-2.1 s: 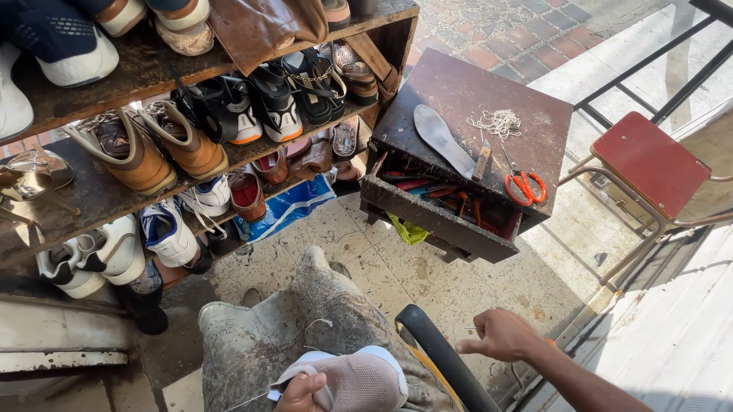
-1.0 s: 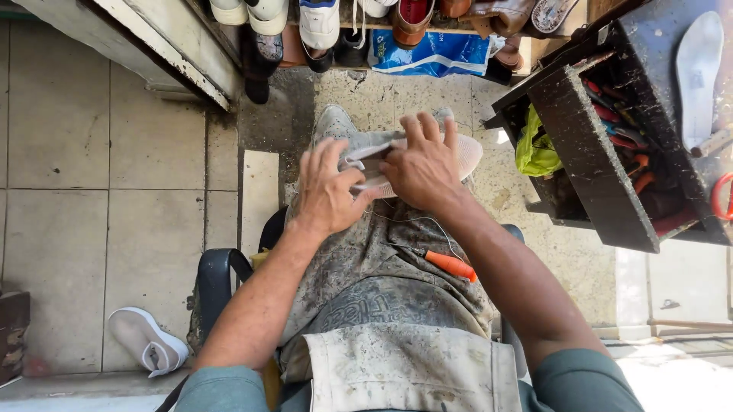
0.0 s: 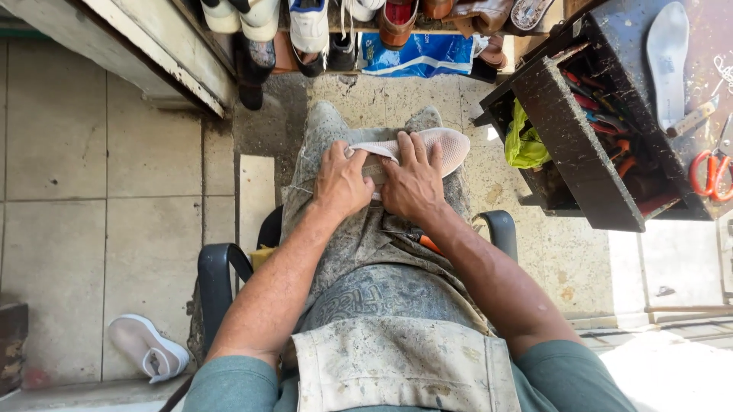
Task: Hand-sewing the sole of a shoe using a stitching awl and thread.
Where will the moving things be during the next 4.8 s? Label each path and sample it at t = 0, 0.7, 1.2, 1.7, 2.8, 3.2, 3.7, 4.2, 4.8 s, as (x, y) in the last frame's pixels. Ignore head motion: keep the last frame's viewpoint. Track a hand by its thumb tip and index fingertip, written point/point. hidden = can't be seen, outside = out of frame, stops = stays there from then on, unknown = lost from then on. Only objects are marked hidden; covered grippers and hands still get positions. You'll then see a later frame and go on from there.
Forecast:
pink knit slip-on shoe with white sole: (403, 156) (402, 153) (405, 156) (418, 150) (430, 137) (398, 141) (389, 147) (361, 170) (363, 173)
orange-handled stitching awl: (426, 243) (426, 243) (426, 243) hidden (450, 235) (462, 248) (472, 216) (419, 205) (416, 204)
white insole: hidden hidden hidden (344, 174) (716, 65) stops
left hand: (364, 177)/(362, 158) (363, 178)/(367, 156) (367, 182)/(365, 166) (381, 192)/(368, 147) (397, 164)/(399, 108) (460, 165)/(472, 112) (391, 174)/(370, 115) (365, 197)/(338, 142) (366, 203)/(340, 150)
right hand: (391, 186)/(384, 162) (381, 168)/(389, 167) (383, 180)/(379, 172) (371, 172)/(371, 146) (448, 243)/(449, 230) (462, 264)/(456, 249) (470, 237)/(466, 208) (419, 220)/(416, 195) (415, 217)/(410, 192)

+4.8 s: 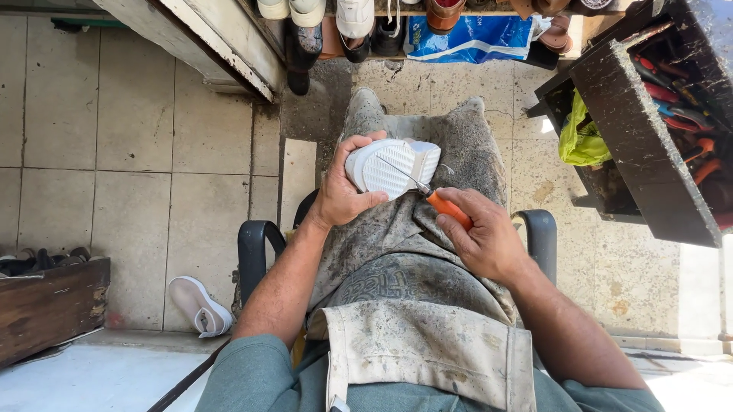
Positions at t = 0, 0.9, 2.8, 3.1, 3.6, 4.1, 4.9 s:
pink knit slip-on shoe with white sole: (392, 167) (421, 179) (449, 223) (451, 227) (444, 226) (431, 226) (448, 158)
orange-handled stitching awl: (439, 203) (484, 214) (549, 271) (543, 274) (547, 269) (551, 264) (557, 172)
left hand: (392, 197)/(370, 143) (433, 222)/(427, 172) (420, 222)/(436, 239) (435, 211)/(473, 228) (416, 224)/(451, 235) (375, 248)/(410, 250) (442, 146)/(474, 149)
right hand: (440, 216)/(437, 190) (486, 226)/(477, 203) (547, 276)/(544, 277) (545, 283)/(538, 279) (551, 273)/(541, 267) (521, 242)/(515, 251) (519, 169)/(528, 180)

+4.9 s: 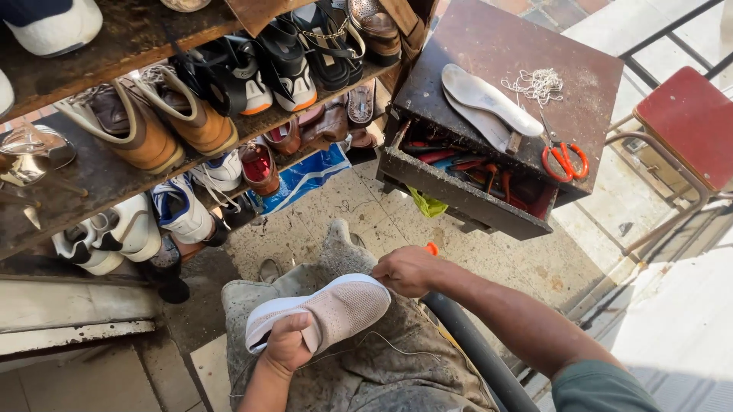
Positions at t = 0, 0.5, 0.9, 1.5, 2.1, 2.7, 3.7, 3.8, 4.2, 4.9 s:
pink knit slip-on shoe with white sole: (323, 314) (318, 298) (316, 304) (316, 304) (316, 304) (316, 304) (316, 304) (316, 304) (316, 304) (325, 305)
orange-handled stitching awl: (412, 260) (392, 267) (387, 258) (387, 270) (387, 270) (387, 270) (387, 270) (387, 270) (387, 270) (392, 264)
length of white thread: (372, 335) (372, 335) (341, 356) (288, 390) (303, 377) outside (313, 411) (316, 391) (304, 401) (279, 394)
left hand: (309, 314)/(340, 288) (311, 383)/(268, 355) outside outside outside outside outside/(293, 393) (297, 409)/(285, 382) outside/(240, 409) (346, 370)/(289, 289)
right hand: (386, 276)/(397, 283) (372, 268)/(367, 272) (391, 264)/(384, 242) (325, 376)/(323, 364) (331, 393)/(330, 392) outside (312, 409)/outside (329, 383)/(341, 392) (333, 375)/(340, 386) (391, 275)/(388, 266)

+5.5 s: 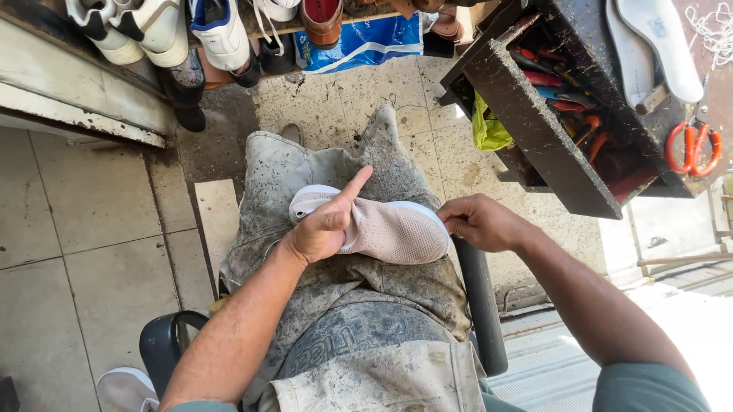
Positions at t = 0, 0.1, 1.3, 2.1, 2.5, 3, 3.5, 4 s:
pink knit slip-on shoe with white sole: (372, 227) (375, 228) (385, 242) (390, 219) (372, 228) (369, 223) (369, 226) (375, 228)
orange-handled stitching awl: (456, 219) (458, 220) (501, 239) (503, 221) (484, 225) (457, 291) (418, 287) (418, 287)
length of white thread: (269, 252) (269, 254) hidden hidden (275, 264) (414, 224) (425, 228) (464, 238)
left hand: (345, 219)/(370, 162) (359, 225)/(381, 167) (377, 240)/(402, 191) (367, 216)/(363, 170) (356, 211)/(357, 184) (351, 205)/(351, 180) (348, 203)/(351, 181) (353, 206)/(351, 173)
right hand: (438, 227)/(433, 227) (439, 227)/(435, 227) (458, 236)/(443, 242) (457, 210)/(454, 207) (431, 234)/(445, 226) (423, 329)/(425, 303) (440, 228)/(453, 216) (498, 230)/(505, 225)

